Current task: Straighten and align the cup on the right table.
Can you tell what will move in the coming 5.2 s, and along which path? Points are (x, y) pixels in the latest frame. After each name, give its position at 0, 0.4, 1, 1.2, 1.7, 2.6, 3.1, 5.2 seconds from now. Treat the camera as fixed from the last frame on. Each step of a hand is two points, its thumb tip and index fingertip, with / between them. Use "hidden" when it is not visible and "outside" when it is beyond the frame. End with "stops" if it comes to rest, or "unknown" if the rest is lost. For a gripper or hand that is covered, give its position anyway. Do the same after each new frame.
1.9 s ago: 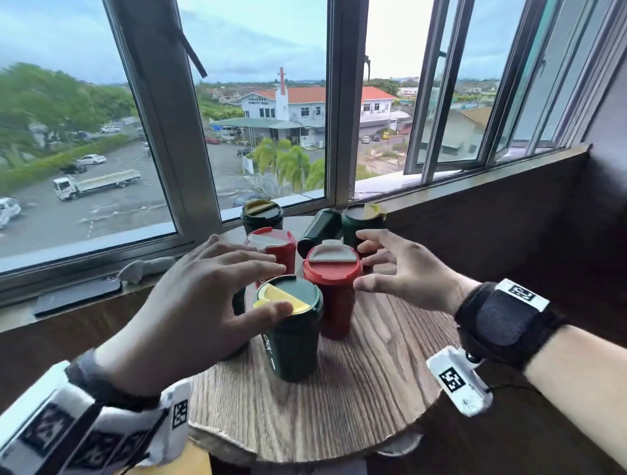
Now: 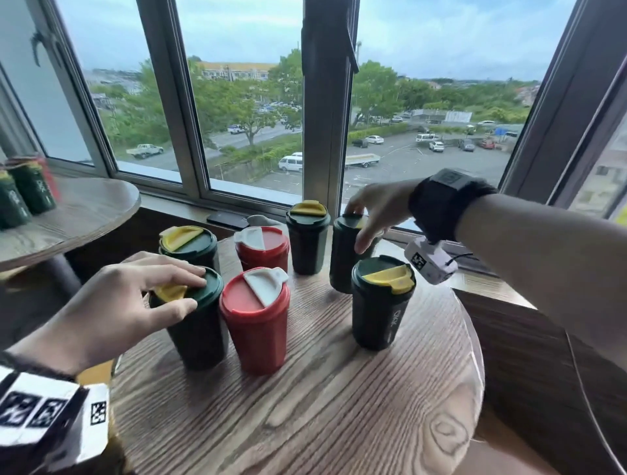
green cup with yellow lid flap: (196, 321) (196, 321) (195, 320) (201, 319) (242, 317) (259, 321) stops
red cup with grey lid flap: (257, 321) (257, 321) (257, 321) (257, 327) (304, 320) (316, 325) (323, 323) (323, 323)
green cup with yellow lid flap: hidden hidden (270, 268) (270, 268) (270, 268) (270, 268) (270, 268) (302, 262)
left hand: (192, 313)/(205, 296) (191, 311)/(205, 295) (192, 327)/(185, 262) (198, 325)/(182, 261) (234, 328)/(230, 258) (253, 330)/(246, 259) (220, 241)/(240, 224) (277, 244)/(278, 239)

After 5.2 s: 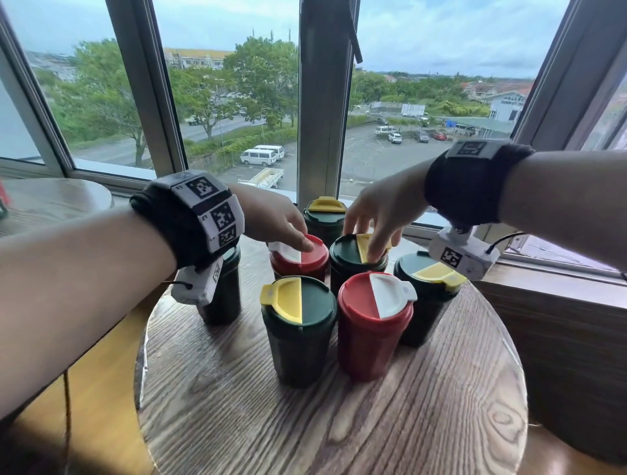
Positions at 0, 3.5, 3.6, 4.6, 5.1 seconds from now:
green cup with yellow lid flap: (325, 221) hidden hidden hidden (358, 226)
green cup with yellow lid flap: (220, 286) (220, 286) (220, 286) (239, 247) (305, 228)
left hand: (314, 246)/(305, 239) (298, 241)/(281, 252) (291, 226)/(276, 239) (222, 214)/(224, 224) (291, 216)/(287, 226)

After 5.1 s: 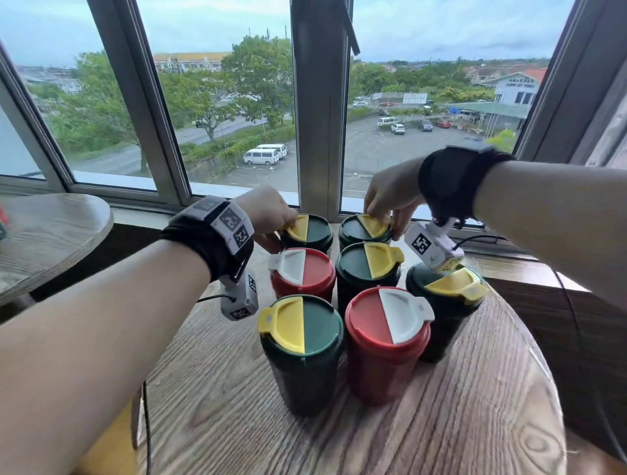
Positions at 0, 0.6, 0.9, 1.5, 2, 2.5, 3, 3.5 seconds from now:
green cup with yellow lid flap: (442, 311) (442, 311) (442, 311) (440, 312) (473, 318) (390, 438) (354, 434) (351, 447)
left hand: (291, 225)/(287, 236) (288, 224)/(288, 239) (295, 222)/(290, 235) (297, 226)/(290, 213) (311, 290)/(313, 264) (295, 322)/(302, 293) (294, 318)/(303, 289) (284, 320)/(291, 284)
right hand: (373, 216)/(369, 215) (365, 222)/(365, 220) (374, 214)/(373, 213) (439, 318)/(413, 265) (478, 336)/(466, 266) outside/(393, 386) outside/(356, 369) outside/(365, 352)

